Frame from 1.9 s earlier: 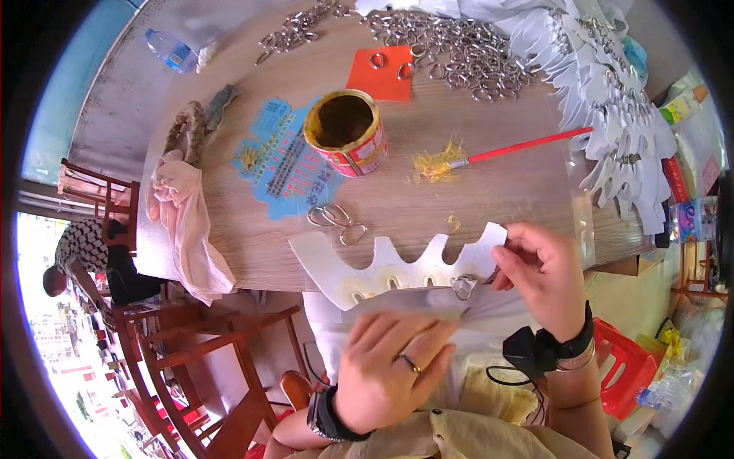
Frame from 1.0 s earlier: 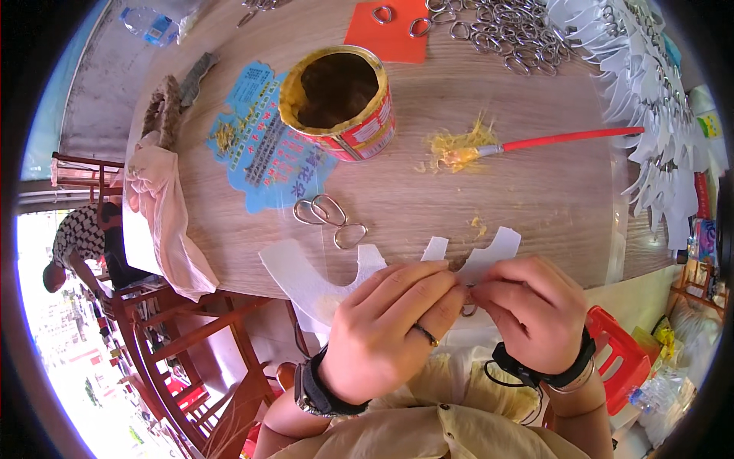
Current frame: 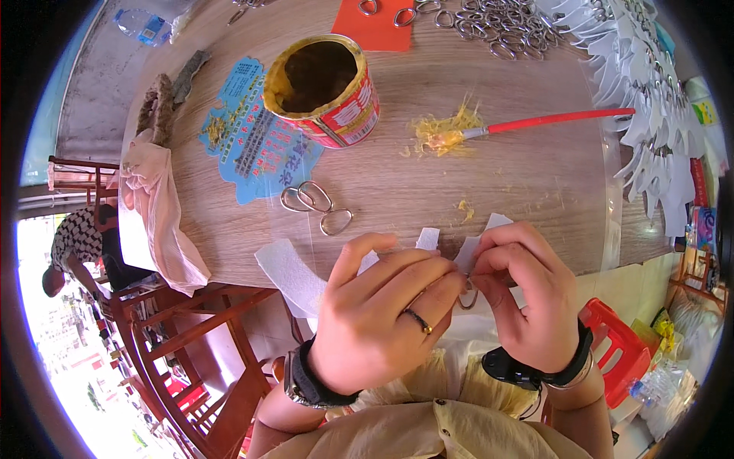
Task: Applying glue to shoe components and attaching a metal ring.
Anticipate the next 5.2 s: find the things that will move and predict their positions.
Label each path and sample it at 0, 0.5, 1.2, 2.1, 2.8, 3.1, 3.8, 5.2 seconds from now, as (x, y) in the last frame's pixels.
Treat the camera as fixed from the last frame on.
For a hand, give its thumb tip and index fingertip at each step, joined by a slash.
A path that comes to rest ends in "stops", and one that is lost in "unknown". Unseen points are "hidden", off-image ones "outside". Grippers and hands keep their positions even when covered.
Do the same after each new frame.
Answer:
white scalloped shoe piece: (315, 289) (318, 289) (320, 309) (318, 307) (321, 301) (324, 303) (321, 310) (387, 291)
left hand: (439, 296)/(453, 285) (446, 308)/(454, 298) (431, 286)/(440, 275) (439, 296)/(455, 277) (441, 300)/(440, 285) (446, 286)/(439, 278) (447, 281)/(437, 278) (217, 367)/(200, 315)
right hand: (482, 281)/(485, 270) (484, 288)/(484, 278) (479, 290)/(484, 279) (480, 295)/(482, 285) (495, 281)/(504, 272) (495, 277)/(500, 266) (497, 276)/(509, 277) (495, 286)/(475, 269)

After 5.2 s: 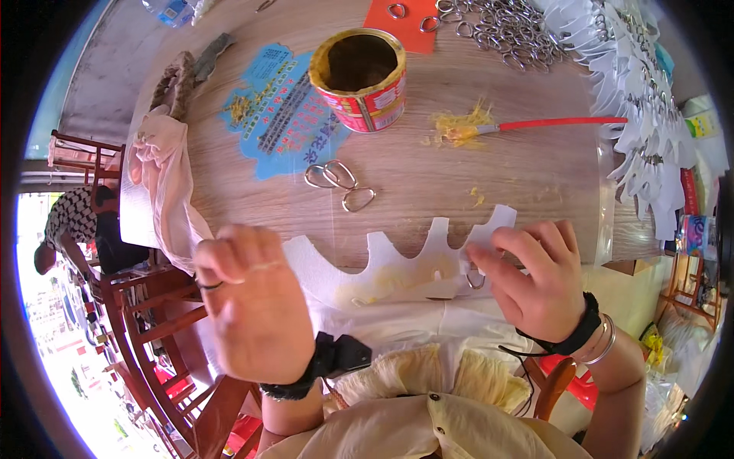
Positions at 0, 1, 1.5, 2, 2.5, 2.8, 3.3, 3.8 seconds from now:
white scalloped shoe piece: (396, 273) (332, 284) (327, 283) (329, 282) (411, 270) (415, 261) (363, 269) (358, 272)
left hand: (231, 330)/(217, 278) (451, 263)/(443, 261) (442, 265)/(435, 268) (437, 268)/(443, 259) (430, 278)/(449, 264) (432, 283)/(440, 269) (427, 307)/(452, 254) (444, 294)/(457, 251)
right hand: (496, 272)/(479, 254) (496, 275)/(477, 252) (490, 277)/(478, 254) (487, 278)/(478, 257) (490, 278)/(477, 255) (495, 271)/(481, 252) (508, 270)/(488, 252) (500, 255)/(497, 247)

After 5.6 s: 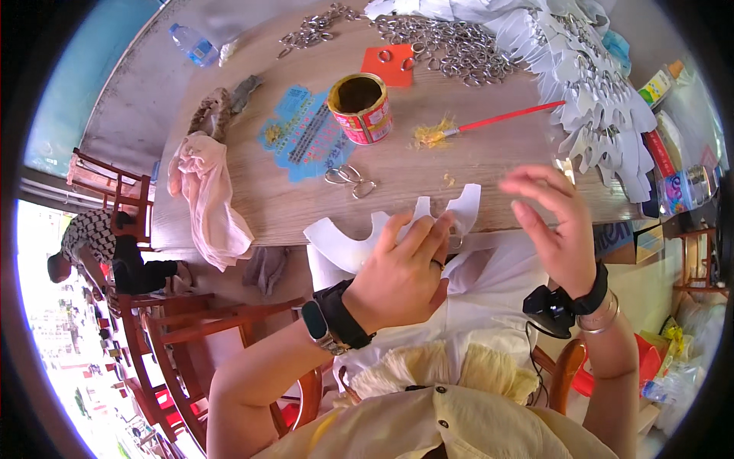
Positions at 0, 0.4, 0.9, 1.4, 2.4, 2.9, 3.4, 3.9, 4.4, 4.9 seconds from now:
left hand: (435, 286)/(436, 238) (450, 283)/(445, 238) (452, 260)/(439, 241) (448, 256)/(436, 253) (441, 257)/(434, 251) (446, 253)/(440, 233) (431, 259)/(439, 226) (428, 255)/(440, 227) (435, 251)/(444, 222) (449, 258)/(446, 223)
right hand: (512, 211)/(508, 185) (471, 232)/(483, 231) (475, 226)/(482, 225) (480, 226)/(487, 222) (480, 230)/(475, 216) (474, 252)/(467, 226) (466, 263)/(463, 226) (481, 260)/(466, 225) (495, 261)/(469, 216) (482, 238)/(470, 223)

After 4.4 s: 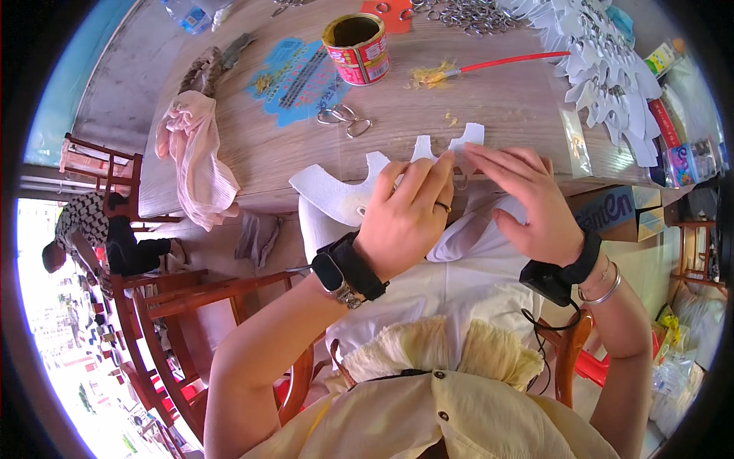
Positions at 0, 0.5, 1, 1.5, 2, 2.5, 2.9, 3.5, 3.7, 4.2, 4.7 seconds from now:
white scalloped shoe piece: (360, 197) (356, 200) (343, 201) (393, 201) (392, 255) (412, 278) (408, 279) (406, 280) (405, 278) (402, 276) (413, 285)
oval metal ring: (460, 179) (460, 179) (459, 178) (461, 205) (463, 279) (465, 327) (472, 321) (473, 339) (471, 335) (462, 328) (475, 333)
left hand: (435, 202)/(445, 167) (450, 210)/(447, 169) (447, 203)/(443, 165) (443, 220)/(446, 188) (440, 281)/(441, 260) (454, 332)/(447, 313) (457, 330)/(452, 316) (459, 352)/(465, 321) (458, 344)/(461, 322) (450, 337)/(457, 320) (466, 353)/(460, 330)
right hand: (501, 213)/(472, 160) (487, 185)/(474, 168) (478, 179)/(470, 168) (485, 201)/(476, 187) (493, 272)/(487, 265) (508, 316)/(495, 316) (517, 318)/(502, 321) (510, 331)/(500, 334) (510, 330)/(501, 334) (492, 344)/(488, 338) (483, 336)/(497, 332)

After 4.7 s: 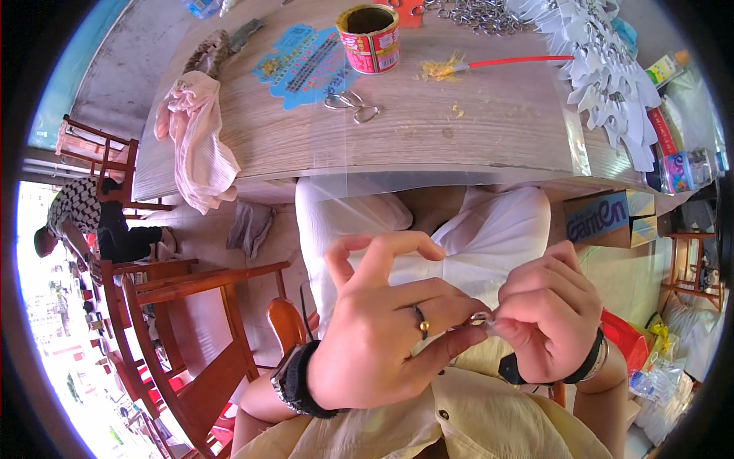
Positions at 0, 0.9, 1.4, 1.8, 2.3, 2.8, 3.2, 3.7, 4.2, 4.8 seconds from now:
white scalloped shoe piece: (419, 270) (413, 326) (440, 271) (447, 287) (449, 312) (461, 362) (425, 394) (406, 406) (399, 398) (386, 317)
oval metal ring: (481, 319) (449, 310) (437, 304) (427, 299) (416, 294) hidden hidden hidden hidden hidden
left hand: (470, 341)/(465, 316) (444, 317)/(441, 303) (429, 295)/(433, 286) (427, 283)/(424, 282) (432, 311)/(433, 302) (437, 356)/(443, 343) (403, 384)/(410, 362) (401, 384)/(414, 359) (391, 351)/(422, 329) (394, 318)/(398, 287)
right hand: (488, 323)/(504, 317) (473, 324)/(466, 305) (457, 319)/(455, 281) (478, 291)/(472, 251) (492, 263)/(478, 243) (450, 345)/(455, 327) (426, 365)/(422, 359) (425, 378)/(430, 371) (410, 363)/(421, 363) (437, 301)/(434, 288)

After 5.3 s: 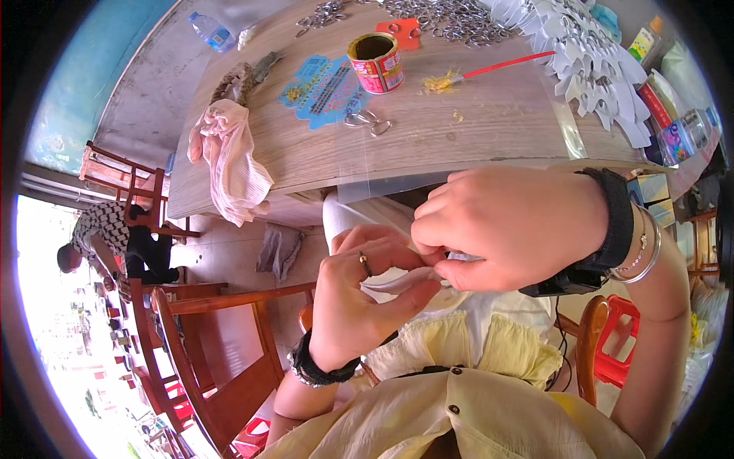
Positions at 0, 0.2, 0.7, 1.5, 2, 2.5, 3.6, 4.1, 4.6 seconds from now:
white scalloped shoe piece: (407, 280) (411, 284) (402, 266) (406, 281) (413, 281) (434, 275) (436, 335) (431, 363) (421, 398)
oval metal ring: hidden hidden (434, 267) (442, 280) (448, 285) (443, 301) (441, 313) (452, 334) (452, 378)
left hand: (426, 291)/(420, 267) (428, 295)/(430, 285) (405, 276)/(417, 281) (421, 290)/(420, 287) (422, 290)/(425, 281) (416, 306)/(424, 300) (420, 324)/(425, 313) (426, 344)/(433, 332) (428, 380)/(436, 368)
right hand: (453, 268)/(459, 256) (447, 282)/(455, 271) (457, 295)/(461, 273) (461, 297)/(462, 287) (473, 301)/(470, 290) (473, 307)/(464, 301) (467, 324)/(463, 314) (438, 385)/(473, 344) (427, 416)/(482, 390)

